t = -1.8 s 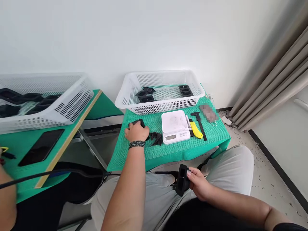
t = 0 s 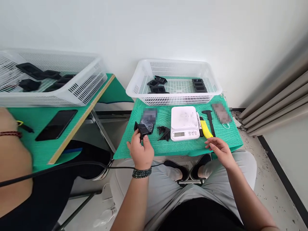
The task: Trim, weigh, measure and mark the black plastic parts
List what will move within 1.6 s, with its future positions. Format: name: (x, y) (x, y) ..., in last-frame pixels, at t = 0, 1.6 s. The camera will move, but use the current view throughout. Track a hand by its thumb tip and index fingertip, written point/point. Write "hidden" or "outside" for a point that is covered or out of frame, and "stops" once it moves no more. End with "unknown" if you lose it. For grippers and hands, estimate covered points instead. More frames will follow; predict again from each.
left hand: (146, 135)/(146, 131) (148, 141)/(146, 136)

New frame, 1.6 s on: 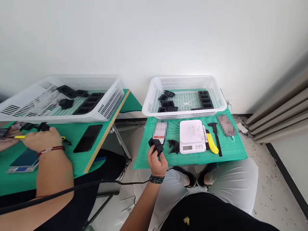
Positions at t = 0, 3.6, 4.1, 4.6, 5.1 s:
black plastic part: (156, 146) (159, 143) (160, 144) (163, 144) (189, 149)
left hand: (160, 152)/(158, 148) (165, 151)/(163, 147) (165, 151)/(164, 148) (167, 152)/(167, 148) (187, 157)/(191, 153)

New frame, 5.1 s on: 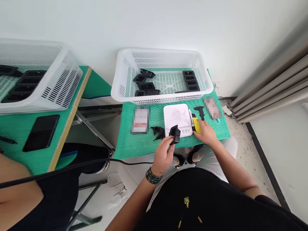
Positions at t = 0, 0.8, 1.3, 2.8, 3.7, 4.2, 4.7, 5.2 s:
black plastic part: (174, 135) (174, 134) (175, 135) (176, 140) (180, 148) (181, 145) (170, 128) (171, 121)
yellow utility knife: (196, 125) (197, 129) (193, 137) (193, 147) (199, 153) (199, 144) (188, 129) (189, 131)
left hand: (172, 144)/(176, 139) (173, 142)/(176, 138) (172, 143)/(176, 142) (177, 149)/(178, 146) (180, 151)/(182, 151) (180, 147)/(181, 146) (168, 130)/(168, 127) (166, 130)/(167, 124)
right hand: (194, 132)/(196, 120) (199, 133)/(195, 128) (197, 141)/(190, 140) (197, 149)/(193, 152) (202, 152)/(198, 154) (200, 145)/(199, 149) (187, 136)/(188, 129) (188, 138)/(188, 130)

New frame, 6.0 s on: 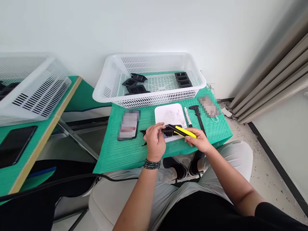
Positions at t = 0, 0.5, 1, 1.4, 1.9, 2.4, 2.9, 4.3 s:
black plastic part: (169, 130) (173, 130) (168, 123) (167, 124) (166, 125) (165, 126) (157, 126) (165, 124)
left hand: (160, 130)/(165, 128) (168, 136)/(172, 131) (164, 131)/(166, 126) (162, 130)/(164, 126) (160, 130)/(163, 126) (159, 130)/(161, 125) (156, 131)/(155, 127) (162, 128)/(167, 125)
right hand: (185, 138)/(182, 131) (185, 136)/(182, 130) (184, 137)/(182, 132) (184, 134)/(182, 129) (183, 132)/(182, 128) (183, 132)/(181, 127) (184, 132)/(181, 128) (184, 130)/(180, 126)

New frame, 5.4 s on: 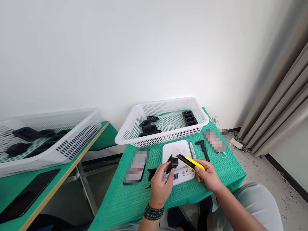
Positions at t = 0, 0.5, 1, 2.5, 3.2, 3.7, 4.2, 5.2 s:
left hand: (172, 169)/(171, 163) (174, 171)/(170, 158) (174, 167)/(171, 161) (173, 168)/(172, 162) (176, 167)/(175, 161) (174, 167)/(167, 163) (176, 167)/(170, 162) (176, 166)/(178, 166)

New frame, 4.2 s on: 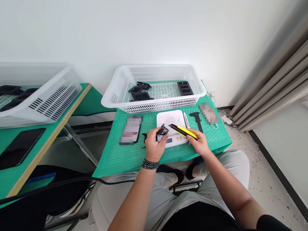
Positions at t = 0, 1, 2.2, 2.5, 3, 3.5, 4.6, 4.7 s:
black plastic part: (162, 131) (167, 129) (166, 129) (165, 128) (163, 128) (167, 130) (170, 135) (166, 133)
yellow utility knife: (185, 132) (185, 134) (185, 131) (185, 131) (185, 131) (192, 131) (194, 134) (193, 134)
left hand: (168, 133)/(162, 129) (168, 133)/(170, 133) (168, 133)/(168, 132) (167, 131)/(168, 130) (164, 131)/(164, 131) (168, 134)/(170, 134) (167, 143)/(171, 134) (164, 141)/(168, 132)
right hand: (186, 136)/(184, 131) (187, 136)/(184, 132) (188, 134)/(186, 132) (188, 135)/(186, 132) (188, 135)/(187, 132) (187, 138)/(190, 137) (192, 140)/(192, 140) (191, 140)/(192, 139)

